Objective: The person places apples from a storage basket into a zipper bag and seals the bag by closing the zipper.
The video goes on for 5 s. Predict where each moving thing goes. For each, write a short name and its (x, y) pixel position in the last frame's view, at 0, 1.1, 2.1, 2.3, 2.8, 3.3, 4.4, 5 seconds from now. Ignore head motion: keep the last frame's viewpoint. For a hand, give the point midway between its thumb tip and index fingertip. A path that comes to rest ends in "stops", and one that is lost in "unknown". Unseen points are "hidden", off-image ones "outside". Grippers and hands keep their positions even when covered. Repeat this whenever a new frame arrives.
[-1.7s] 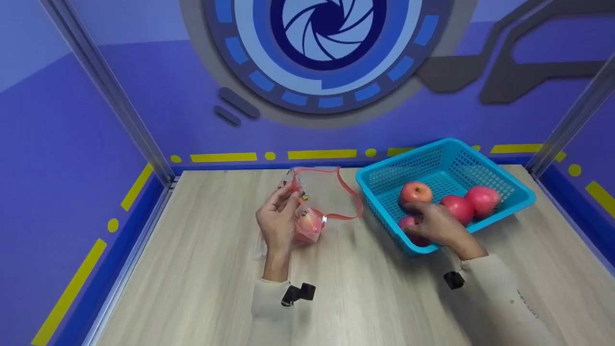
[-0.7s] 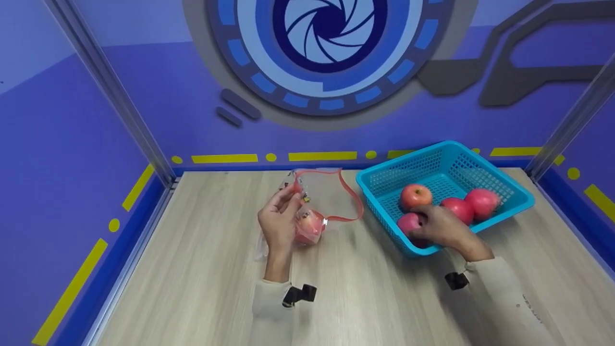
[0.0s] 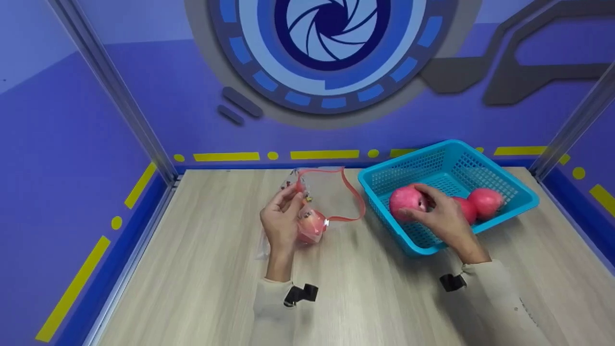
pink streaked apple: (406, 204) (379, 192) (349, 199) (347, 199) (331, 208) stops
right hand: (410, 201) (388, 192) (357, 198) (355, 198) (353, 201) (354, 203) (375, 197) (399, 190)

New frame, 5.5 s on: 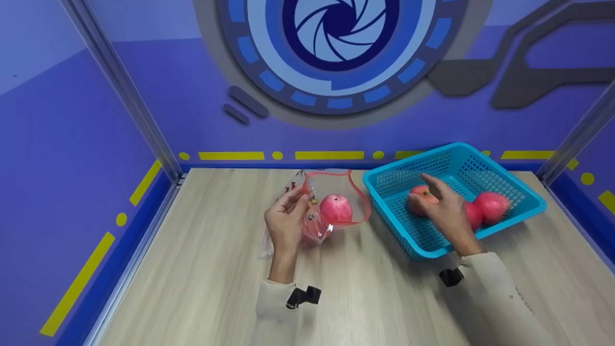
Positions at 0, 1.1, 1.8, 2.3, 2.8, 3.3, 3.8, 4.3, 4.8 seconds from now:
orange-red apple: (421, 201) (422, 201) (422, 200) (417, 206) (416, 207) (416, 207) (414, 208) (413, 200) (412, 185)
right hand: (419, 189) (427, 185) (426, 193) (420, 199) (418, 202) (419, 203) (416, 204) (418, 198) (418, 184)

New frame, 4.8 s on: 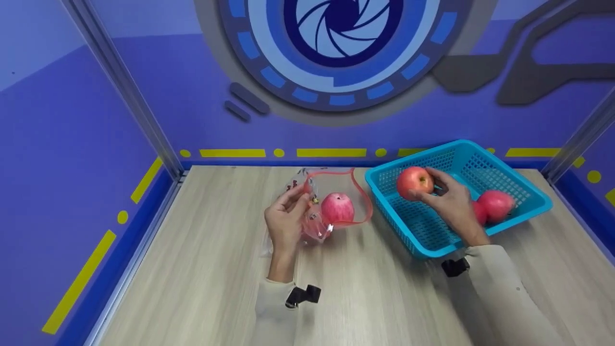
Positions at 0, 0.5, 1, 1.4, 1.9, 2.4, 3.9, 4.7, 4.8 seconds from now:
orange-red apple: (415, 184) (393, 183) (362, 190) (348, 188) (339, 184) (334, 187) (305, 194) stops
left hand: (309, 194) (309, 194) (311, 194) (312, 194) (314, 194) (316, 195) (293, 190) stops
right hand: (421, 182) (403, 183) (370, 190) (357, 188) (345, 184) (339, 188) (355, 194) (360, 196) (365, 195)

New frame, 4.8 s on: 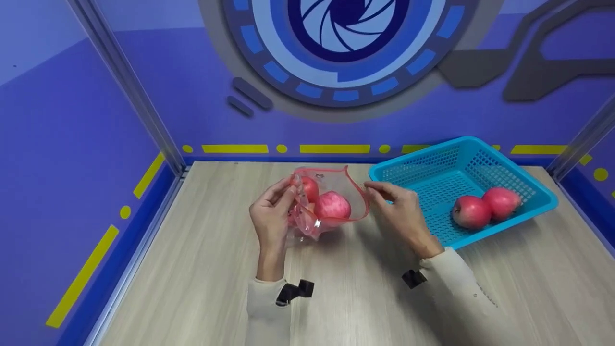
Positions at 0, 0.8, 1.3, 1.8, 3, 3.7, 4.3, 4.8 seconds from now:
red apple with pale top: (471, 212) (471, 212) (471, 212) (471, 212) (473, 213) (467, 203) (458, 196) (433, 193)
right hand: (369, 192) (413, 188) (438, 187) (460, 191) (471, 211) (471, 201) (465, 195) (442, 192)

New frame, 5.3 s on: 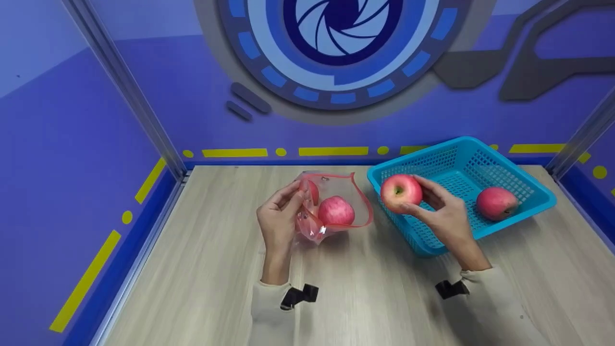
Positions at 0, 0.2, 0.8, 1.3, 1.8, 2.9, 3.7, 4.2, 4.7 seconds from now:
clear zipper bag with red rim: (330, 205) (330, 204) (326, 204) (319, 205) (318, 210) (326, 205) stops
red apple with pale top: (401, 193) (389, 195) (361, 196) (343, 200) (330, 201) (306, 228) stops
right hand: (411, 194) (400, 196) (370, 199) (353, 203) (340, 204) (364, 204) (403, 195) (429, 191) (456, 190)

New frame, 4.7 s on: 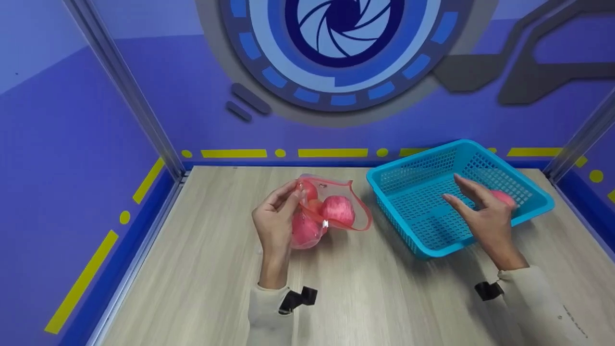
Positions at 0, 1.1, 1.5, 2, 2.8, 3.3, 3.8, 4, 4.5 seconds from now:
pinkish-red apple: (502, 202) (502, 202) (492, 207) (493, 206) (491, 207) (456, 212) (431, 216) (420, 219) (419, 220)
right hand: (455, 193) (486, 186) (490, 186) (490, 189) (484, 191) (461, 207) (437, 212) (428, 215) (417, 221)

